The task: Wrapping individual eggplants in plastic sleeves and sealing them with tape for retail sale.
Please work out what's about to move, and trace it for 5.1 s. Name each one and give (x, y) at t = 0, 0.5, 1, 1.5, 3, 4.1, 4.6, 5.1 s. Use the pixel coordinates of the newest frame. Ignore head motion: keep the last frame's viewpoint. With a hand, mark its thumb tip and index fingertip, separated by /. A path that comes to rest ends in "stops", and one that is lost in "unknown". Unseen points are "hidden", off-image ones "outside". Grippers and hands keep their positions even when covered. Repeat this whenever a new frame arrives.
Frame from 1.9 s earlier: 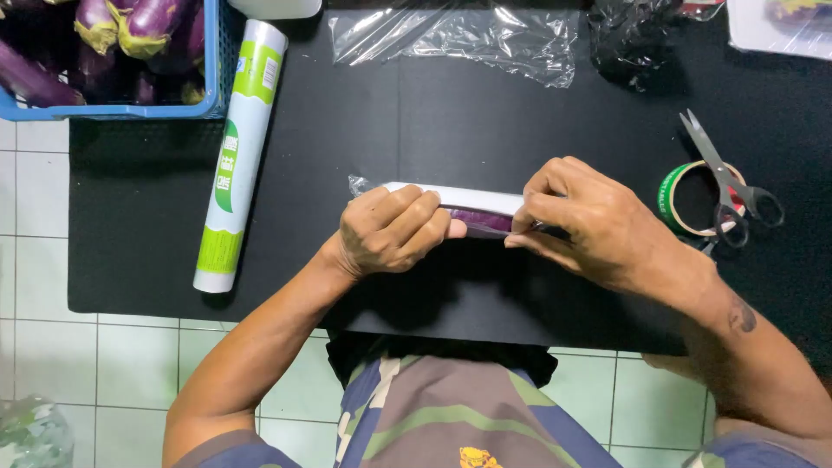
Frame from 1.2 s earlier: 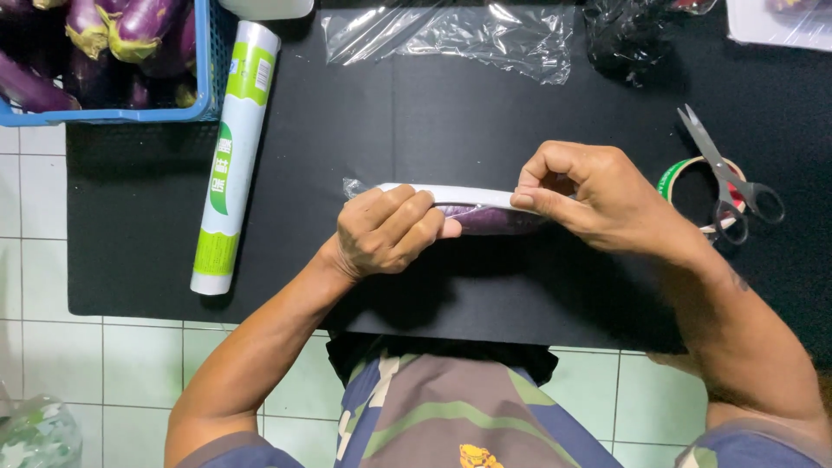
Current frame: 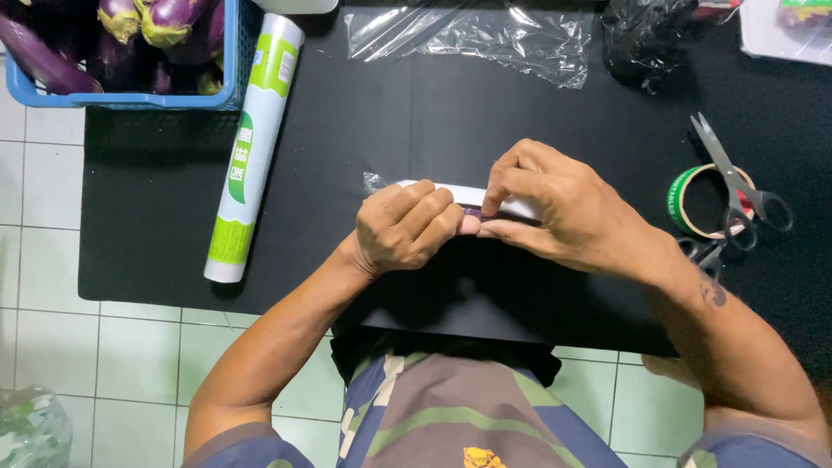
left hand: (475, 223)/(450, 213) (471, 243)/(445, 225) (472, 231)/(442, 220) (468, 216)/(447, 210) (474, 179)/(439, 182) (473, 232)/(473, 209) (467, 221)/(466, 216) (473, 241)/(471, 206)
right hand: (477, 236)/(489, 217) (473, 250)/(472, 234) (482, 224)/(501, 208) (487, 200)/(504, 198) (482, 210)/(496, 203) (489, 213)/(497, 215) (479, 238)/(488, 226) (493, 237)/(504, 236)

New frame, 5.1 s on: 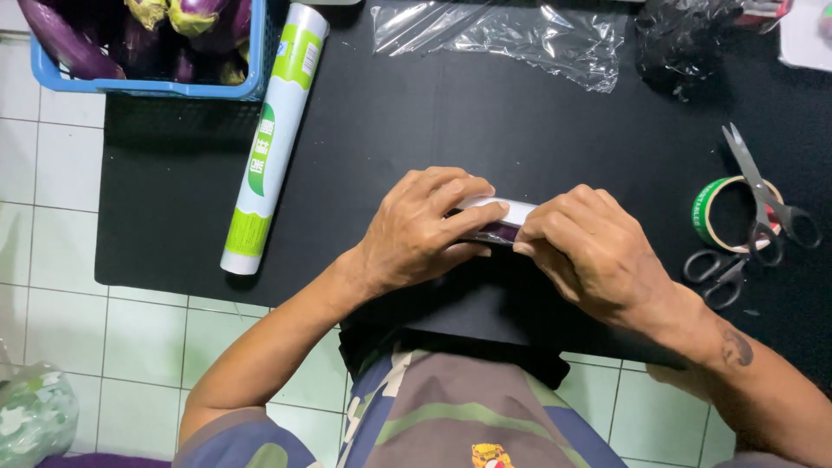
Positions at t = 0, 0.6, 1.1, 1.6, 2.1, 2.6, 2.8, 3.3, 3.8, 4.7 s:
plastic-wrapped white foam tray with eggplant: (510, 218) (503, 218) (508, 200) (508, 202) (525, 180) (522, 177) (515, 176) (528, 186) (526, 192) (531, 192)
left hand: (499, 243)/(498, 207) (499, 254)/(498, 211) (500, 206)/(491, 205) (496, 225)/(486, 216) (509, 221)/(500, 214) (512, 210)/(497, 207) (508, 213)/(495, 212) (506, 232)/(505, 177) (517, 221)/(498, 183) (517, 221)/(499, 180)
right hand: (520, 240)/(531, 240) (496, 235)/(510, 235) (507, 210)/(522, 203) (507, 211)/(517, 209) (519, 209)/(527, 211) (519, 189)/(532, 191) (515, 194)/(530, 194) (500, 216)/(520, 217) outside/(796, 26) (758, 10)/(757, 51)

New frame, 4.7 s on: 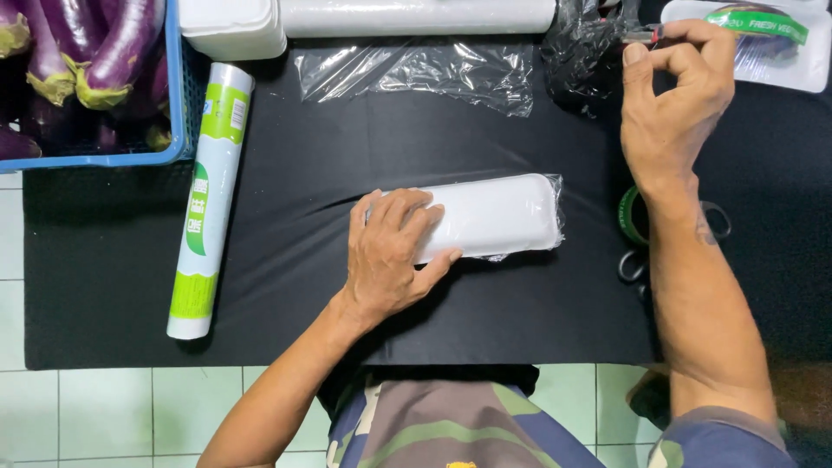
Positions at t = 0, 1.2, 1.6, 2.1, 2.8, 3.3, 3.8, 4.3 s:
left hand: (458, 250)/(436, 213) (455, 253)/(435, 220) (449, 252)/(436, 219) (446, 248)/(437, 220) (454, 258)/(432, 227) (455, 253)/(444, 213) (465, 256)/(488, 218) (492, 253)/(487, 249)
right hand: (635, 40)/(641, 74) (542, 177)/(550, 188) (452, 265)/(458, 258) (463, 242)/(471, 242) (510, 151)/(528, 152) (498, 260)/(496, 265) (493, 264)/(500, 261) (494, 258)/(502, 255)

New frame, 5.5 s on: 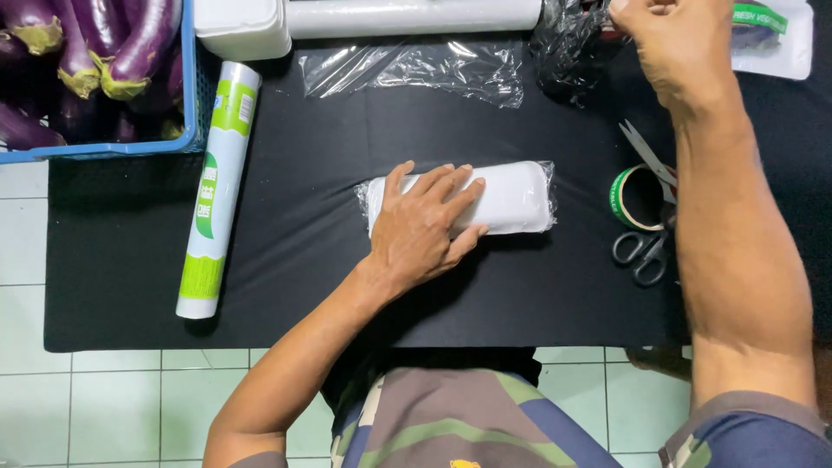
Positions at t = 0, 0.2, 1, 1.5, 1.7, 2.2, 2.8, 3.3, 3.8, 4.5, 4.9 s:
plastic-wrapped white foam tray with eggplant: (459, 203) (459, 202) (460, 199) (457, 202) (454, 202) (454, 203) (455, 205) (453, 206) (453, 204) (444, 182) (442, 179)
left hand: (483, 228)/(479, 185) (483, 228)/(479, 184) (482, 226)/(479, 183) (481, 226)/(483, 184) (479, 224)/(483, 183) (476, 231)/(482, 185) (478, 230)/(480, 187) (396, 248)/(405, 197) (402, 251)/(404, 234) (391, 193)/(399, 176) (402, 197)/(403, 200)

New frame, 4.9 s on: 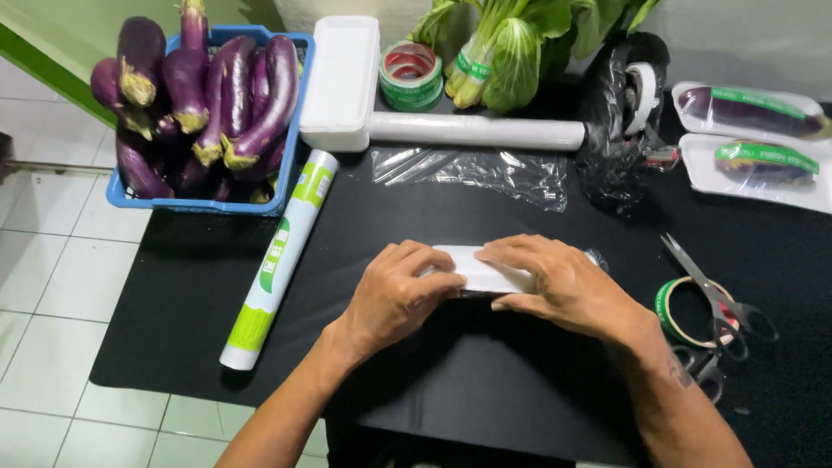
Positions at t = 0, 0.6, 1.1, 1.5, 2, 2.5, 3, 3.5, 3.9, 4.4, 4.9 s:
plastic-wrapped white foam tray with eggplant: (494, 270) (488, 267) (490, 266) (497, 270) (497, 271) (495, 275) (494, 277) (494, 275) (496, 283) (506, 293) (512, 304)
left hand: (456, 283)/(457, 286) (447, 264)/(453, 255) (456, 269)/(462, 268) (444, 256)/(438, 267) (447, 266)/(442, 273) (454, 278)/(449, 280) (452, 272)/(439, 277) (455, 267)/(441, 276) (453, 272)/(445, 276) (464, 292)/(472, 279) (467, 314)/(471, 293)
right hand: (491, 308)/(481, 264) (493, 291)/(477, 257) (490, 291)/(475, 256) (478, 292)/(461, 256) (461, 281)/(462, 278) (459, 278)/(468, 284) (460, 276)/(469, 282) (469, 278)/(468, 280) (470, 272)/(471, 275) (470, 290)/(474, 288) (677, 133)/(664, 150)

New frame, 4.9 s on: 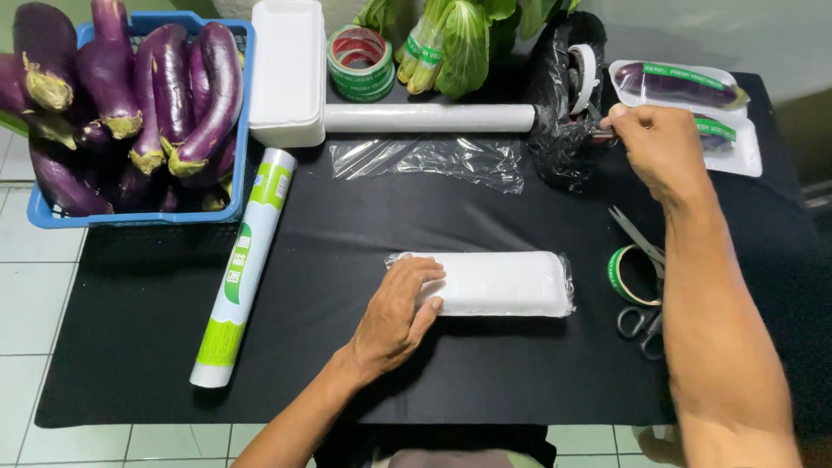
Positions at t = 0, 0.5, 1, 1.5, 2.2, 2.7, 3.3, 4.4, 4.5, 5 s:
plastic-wrapped white foam tray with eggplant: (481, 283) (479, 285) (482, 283) (478, 282) (474, 285) (473, 285) (480, 285) (456, 279) stops
left hand: (439, 298)/(441, 277) (441, 302)/(443, 283) (443, 302)/(446, 282) (438, 301)/(443, 283) (433, 298)/(445, 285) (426, 300)/(444, 281) (487, 333)/(511, 250) (419, 282)/(464, 275) (418, 280)/(464, 274) (422, 278)/(471, 267)
right hand: (618, 109)/(607, 125) (601, 130)/(604, 142) (603, 138)/(603, 147) (470, 325)/(463, 320) (439, 314)/(441, 311) (440, 289)/(476, 267) (572, 261)/(558, 261) (573, 163)/(554, 170) (573, 157)/(557, 165) (550, 178)/(564, 193)

